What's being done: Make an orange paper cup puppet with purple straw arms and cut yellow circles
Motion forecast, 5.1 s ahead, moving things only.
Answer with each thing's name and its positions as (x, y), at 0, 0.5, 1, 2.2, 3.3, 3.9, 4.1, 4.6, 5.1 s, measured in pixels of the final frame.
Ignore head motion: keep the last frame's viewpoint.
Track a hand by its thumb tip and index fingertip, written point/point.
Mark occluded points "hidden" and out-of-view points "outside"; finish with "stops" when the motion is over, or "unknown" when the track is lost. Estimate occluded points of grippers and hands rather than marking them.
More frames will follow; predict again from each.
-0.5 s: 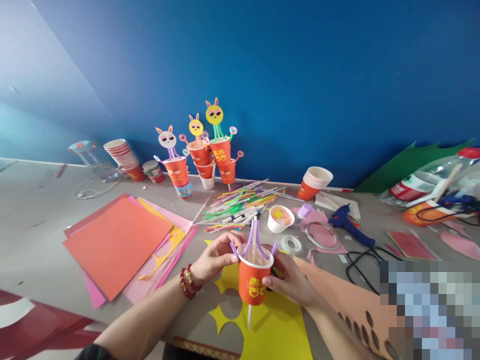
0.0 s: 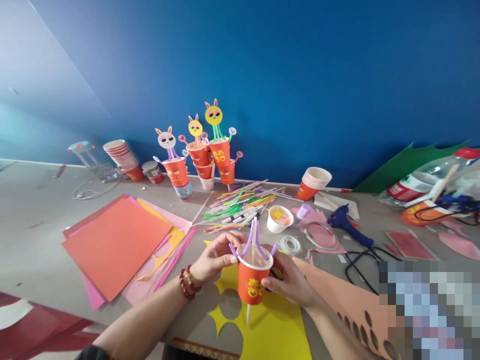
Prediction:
orange paper cup puppet with purple straws: (253, 278) (253, 278) (254, 280) (254, 277) (254, 277) (256, 281) (247, 268) (211, 219) (238, 264)
black-handled scissors: hidden hidden hidden hidden hidden hidden (270, 278) (265, 262) (273, 265)
left hand: (238, 260)/(240, 249) (237, 261)/(241, 253) (238, 262)/(238, 261) (238, 259)/(239, 256) (238, 259)/(239, 255) (236, 259)/(237, 258) (227, 246)/(228, 244) (189, 208)/(190, 204) (225, 242)/(226, 245)
right hand: (261, 280)/(250, 255) (262, 280)/(251, 257) (262, 280)/(254, 259) (262, 278)/(256, 261) (261, 277)/(259, 261) (274, 280)/(252, 253) (272, 262)/(258, 246) (269, 270)/(264, 256) (278, 267)/(276, 254)

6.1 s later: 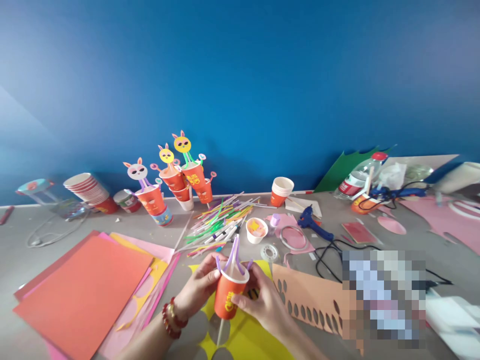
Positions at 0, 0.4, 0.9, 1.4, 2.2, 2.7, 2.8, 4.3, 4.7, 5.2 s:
orange paper cup puppet with purple straws: (230, 292) (230, 291) (222, 300) (215, 304) (213, 288) (194, 259) (185, 253) (192, 282) (194, 284) (181, 271)
black-handled scissors: (253, 288) (253, 288) (253, 288) (253, 288) (253, 288) (253, 288) (253, 288) (243, 280) (241, 278) (244, 281)
left hand: (220, 271)/(224, 262) (219, 270)/(229, 256) (209, 272)/(230, 272) (205, 271)/(231, 285) (207, 258)/(225, 266) (185, 241)/(202, 243) (177, 239)/(194, 237) (179, 266)/(191, 250) (178, 270)/(194, 252) (177, 263)/(184, 249)
right hand: (231, 298)/(237, 275) (229, 298)/(241, 276) (229, 306)/(236, 280) (236, 292)/(234, 285) (246, 278)/(243, 270) (282, 258)/(278, 256) (279, 261)/(273, 257) (255, 287)/(244, 278) stops

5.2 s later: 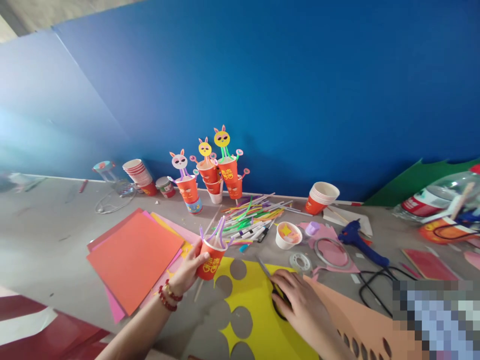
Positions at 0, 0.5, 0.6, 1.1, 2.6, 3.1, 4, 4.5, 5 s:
orange paper cup puppet with purple straws: (210, 259) (197, 248) (198, 248) (202, 249) stops
left hand: (207, 251)/(213, 239) (199, 235)/(197, 236) (199, 235)/(197, 237) (200, 247)/(193, 230) (246, 330)/(263, 299) (221, 277)/(230, 270) (231, 287)/(237, 280) (230, 286)/(238, 279) (232, 290)/(236, 282)
right hand: (278, 292)/(270, 281) (280, 296)/(271, 282) (281, 298)/(272, 284) (286, 299)/(274, 287) (325, 278)/(316, 275) (307, 270)/(300, 270) (309, 266)/(302, 264) (301, 272)/(299, 268) (288, 297)/(287, 285)

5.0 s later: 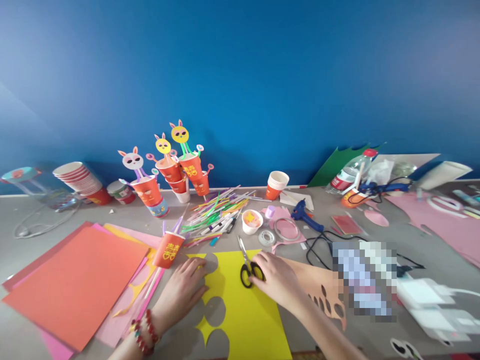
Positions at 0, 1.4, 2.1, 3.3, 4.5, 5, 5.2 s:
small white cup of paper cutouts: (252, 221) (252, 221) (252, 219) (237, 259) (231, 277) stops
black-handled scissors: (247, 263) (259, 265) stops
left hand: (205, 284)/(208, 275) (212, 285)/(218, 276) (221, 284)/(227, 275) (220, 285)/(224, 252) (218, 287)/(225, 261) (211, 287)/(222, 257) (227, 299)/(230, 256)
right hand: (255, 275)/(253, 265) (284, 232)/(280, 231) (264, 229)/(260, 225) (246, 272)/(239, 275) (240, 292)/(235, 297) stops

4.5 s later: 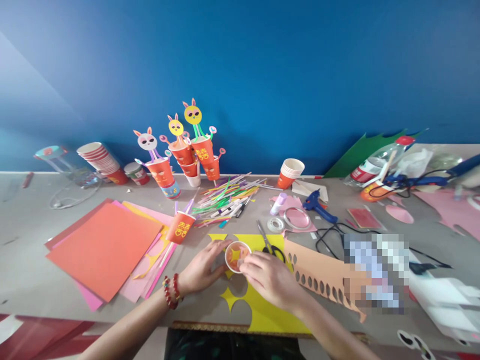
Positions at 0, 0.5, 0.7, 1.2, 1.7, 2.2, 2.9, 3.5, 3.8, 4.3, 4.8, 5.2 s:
black pen: hidden hidden hidden hidden hidden hidden hidden hidden (245, 209) (254, 218) (262, 226) (272, 234)
left hand: (226, 265)/(234, 242) (219, 263)/(231, 238) (234, 275)/(239, 237) (241, 271)/(246, 245) (242, 272)/(245, 248) (241, 270)/(245, 250) stops
right hand: (246, 270)/(242, 275) (248, 270)/(243, 275) (247, 272)/(241, 274) (247, 273)/(239, 271) (266, 238)/(261, 237) (265, 236)/(262, 241) (270, 242)/(268, 239) (245, 211)/(239, 213) (247, 213)/(242, 210) (249, 218)/(251, 226) (257, 225)/(261, 233) (269, 235)/(266, 239)

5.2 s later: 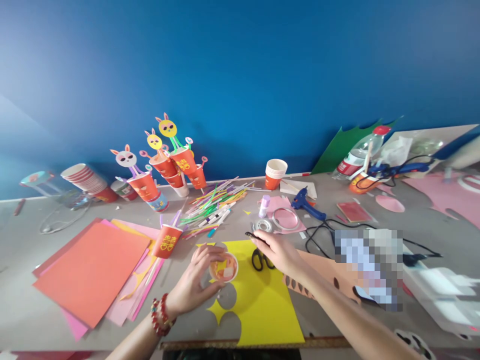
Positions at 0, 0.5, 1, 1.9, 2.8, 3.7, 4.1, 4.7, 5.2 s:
small white cup of paper cutouts: (223, 268) (223, 267) (222, 268) (219, 267) (214, 263) (214, 262) (218, 264) (221, 266) (222, 268)
black pen: (257, 239) (252, 245) (245, 247) (243, 238) (244, 240) (249, 238) (246, 247) (240, 247) (236, 254)
left hand: (223, 282)/(226, 261) (223, 282)/(226, 260) (225, 284)/(226, 256) (224, 286)/(223, 254) (222, 284)/(212, 245) (222, 282)/(213, 244) (225, 285)/(215, 246) (224, 286)/(222, 250) (224, 285)/(224, 251)
right hand: (253, 240)/(252, 244) (249, 246)/(245, 245) (244, 248)/(239, 247) (235, 241)/(238, 241) (238, 241)/(240, 241) (244, 243)/(248, 248) (244, 244)/(246, 251) (237, 246)/(241, 252) (234, 255)/(237, 260)

